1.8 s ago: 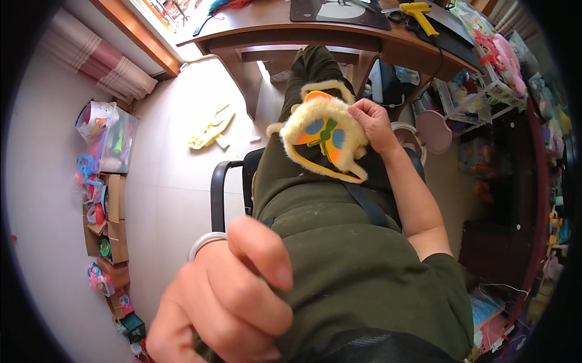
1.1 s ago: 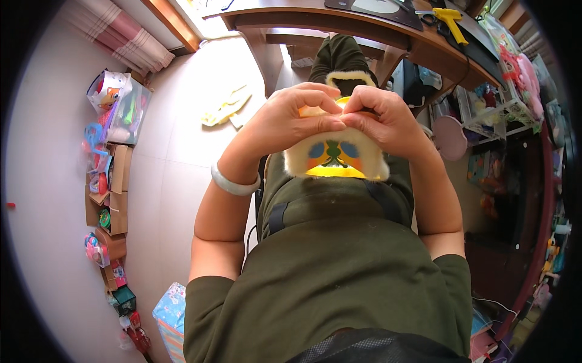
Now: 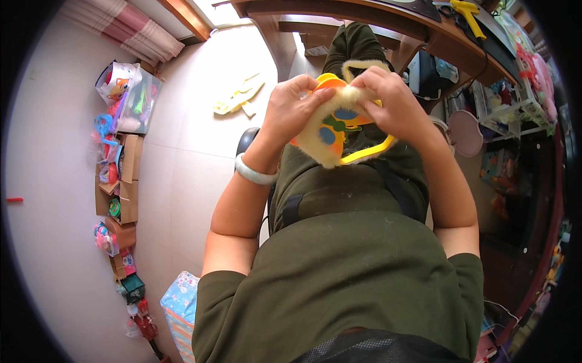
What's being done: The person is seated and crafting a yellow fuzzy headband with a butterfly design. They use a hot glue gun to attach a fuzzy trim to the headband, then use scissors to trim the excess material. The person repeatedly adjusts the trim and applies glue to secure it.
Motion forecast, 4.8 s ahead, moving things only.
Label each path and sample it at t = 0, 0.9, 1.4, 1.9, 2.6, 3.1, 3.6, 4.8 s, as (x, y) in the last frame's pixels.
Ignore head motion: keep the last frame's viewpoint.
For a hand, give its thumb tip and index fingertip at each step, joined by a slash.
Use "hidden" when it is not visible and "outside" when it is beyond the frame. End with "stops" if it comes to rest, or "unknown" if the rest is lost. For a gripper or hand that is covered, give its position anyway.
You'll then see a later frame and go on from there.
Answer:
yellow butterfly headband: (338, 123) (339, 131) (311, 85) (353, 131) (364, 145) (363, 150) (364, 145) (362, 136)
pale yellow fuzzy trim strip: (364, 69) (368, 69) (384, 104) (368, 92) (397, 164) stops
left hand: (332, 91)/(325, 94) (336, 118)/(333, 113) (285, 85)/(278, 83) (323, 117)/(318, 113) (319, 122)/(317, 116) (325, 127)/(324, 122) (322, 113)/(324, 114) (323, 111)/(323, 108)
right hand: (363, 100)/(359, 90) (360, 113)/(368, 110) (443, 118)/(442, 109) (348, 104)/(355, 65) (398, 115)/(376, 97) (391, 130)/(385, 106) (381, 136)/(383, 99) (400, 102)/(376, 92)

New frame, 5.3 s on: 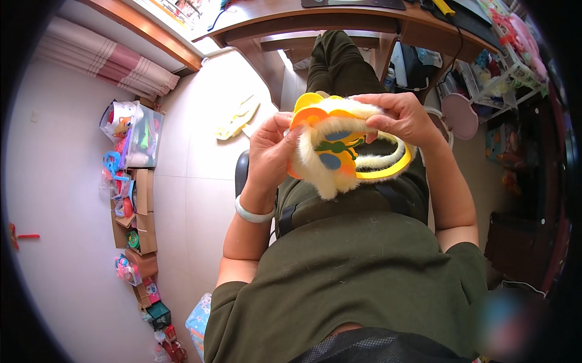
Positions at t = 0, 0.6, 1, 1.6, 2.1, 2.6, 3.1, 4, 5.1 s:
yellow butterfly headband: (338, 145) (336, 142) (327, 127) (324, 115) (326, 138) (333, 139) (322, 77) (334, 82) (344, 71)
pale yellow fuzzy trim strip: (375, 161) (373, 160) (330, 157) (330, 161) (367, 150) (368, 154) (321, 98) (332, 84) (342, 79)
left hand: (298, 129)/(299, 126) (296, 127)/(295, 125) (307, 127)/(301, 123) (308, 119)/(301, 117) (313, 121)/(314, 121) (327, 128)/(319, 119) (310, 99)/(303, 83) (322, 91)/(321, 78) (330, 79)/(328, 66)
right hand: (366, 120)/(350, 99) (368, 130)/(357, 88) (340, 130)/(339, 117) (322, 140)/(324, 126) (337, 109)/(342, 106) (335, 113)/(340, 110) (340, 98)/(332, 86) (339, 70)/(324, 58) (364, 75)/(348, 63)

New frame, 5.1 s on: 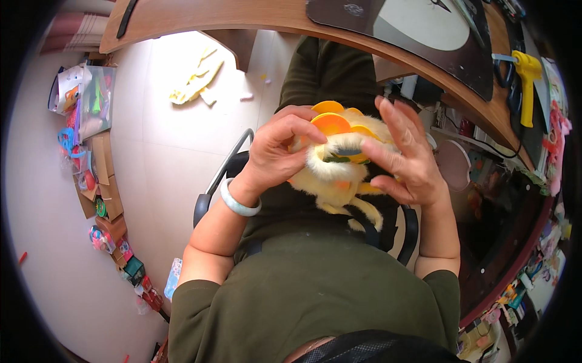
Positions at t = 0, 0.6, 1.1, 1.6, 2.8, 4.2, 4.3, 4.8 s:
yellow butterfly headband: (344, 152) (364, 154) (360, 152) (353, 149) (354, 147) (352, 145) (352, 145) (356, 150)
pale yellow fuzzy trim strip: (335, 174) (350, 197) (333, 201) (333, 202) (337, 201) (340, 201) (342, 204) (341, 206)
yellow hot glue gun: (527, 80) (527, 80) hidden (434, 195) (423, 188) (500, 185) (541, 173) (545, 95)
left hand: (318, 150)/(322, 140) (326, 145)/(326, 140) (331, 151)/(332, 147) (332, 145)/(332, 140) (333, 145)/(327, 138) (322, 144)/(315, 134) (321, 143)/(315, 136) (325, 148)/(318, 146)
right hand: (369, 177)/(355, 149) (533, 105)/(544, 98) (539, 99)/(544, 97) (424, 198)/(431, 180) (419, 184)/(431, 175) (486, 177)/(493, 165) (523, 162)/(533, 148) (532, 96)/(545, 98)

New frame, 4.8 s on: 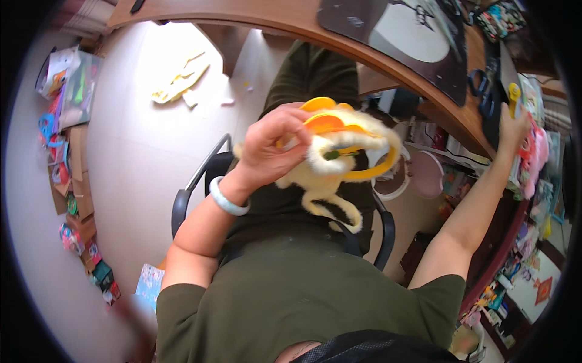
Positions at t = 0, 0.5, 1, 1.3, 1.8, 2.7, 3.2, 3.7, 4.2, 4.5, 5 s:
yellow butterfly headband: (338, 145) (330, 142) (323, 149) (322, 151) (323, 153) (318, 155) (313, 154) (306, 152) stops
pale yellow fuzzy trim strip: (325, 198) (322, 162) (327, 188) (324, 188) (326, 190) (325, 192) (324, 189) (320, 190) (323, 187) (326, 187) (329, 187)
yellow hot glue gun: (514, 98) (496, 104) stops
left hand: (309, 144)/(304, 140) (311, 144)/(305, 134) (312, 149)/(311, 129) (315, 149)/(306, 133) (314, 144)/(304, 135) (323, 134)/(313, 122) (313, 124)/(307, 123) (322, 124)/(309, 123) (324, 122)/(313, 118) (323, 126)/(318, 118) (327, 125)/(316, 123)
right hand: (501, 101)/(514, 102) (331, 166)/(337, 155) (347, 132)/(351, 128) (344, 138)/(352, 135) (349, 137)/(358, 137) (347, 135)/(343, 132) (342, 134)/(334, 127) (337, 129)/(328, 125) (336, 128)/(329, 124) (336, 132)/(333, 123) (347, 132)/(345, 121)

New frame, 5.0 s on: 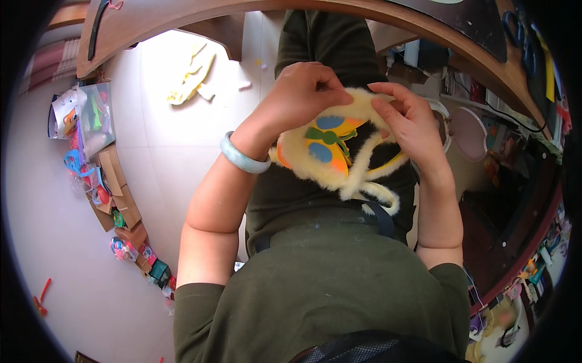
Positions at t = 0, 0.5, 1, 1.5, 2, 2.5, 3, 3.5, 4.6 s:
yellow butterfly headband: (327, 136) (331, 134) (329, 130) (325, 119) (322, 117) (321, 114) (320, 119) (334, 129) (325, 125)
pale yellow fuzzy trim strip: (358, 172) (363, 172) (352, 173) (351, 157) (350, 153) (353, 155) (351, 152) (356, 169) (346, 171)
left hand: (347, 100)/(334, 99) (324, 144)/(320, 133) (318, 138)/(323, 124) (310, 117)/(332, 101) (305, 104)/(319, 85) (305, 99)/(316, 87) (307, 121)/(316, 112) (302, 124)/(312, 117) (314, 117)/(308, 109)
right hand: (372, 105)/(369, 91) (385, 188)/(387, 172) (365, 135)/(335, 127) (373, 125)/(353, 107) (372, 124)/(353, 97) (373, 116)/(354, 93) (362, 123)/(346, 107) unknown

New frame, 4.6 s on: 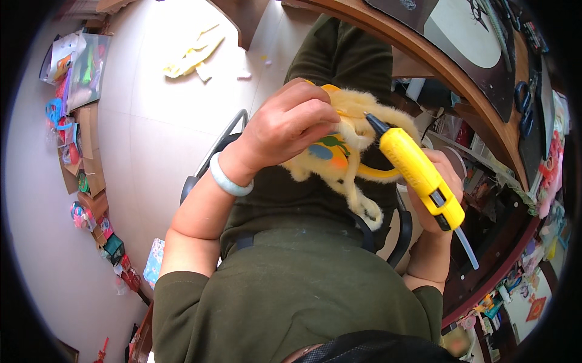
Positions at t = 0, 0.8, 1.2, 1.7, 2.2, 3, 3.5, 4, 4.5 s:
yellow hot glue gun: (418, 174) (393, 166) (389, 166) (390, 168) (399, 171) (411, 175) (520, 195) (545, 130) (540, 137)
right hand: (409, 180)/(412, 167) (389, 169)/(397, 158) (387, 169)/(397, 159) (388, 169)/(400, 162) (395, 173)/(407, 168) (405, 174)/(416, 172) (507, 188)/(510, 175) (540, 140)/(549, 144) (360, 148)/(370, 134)

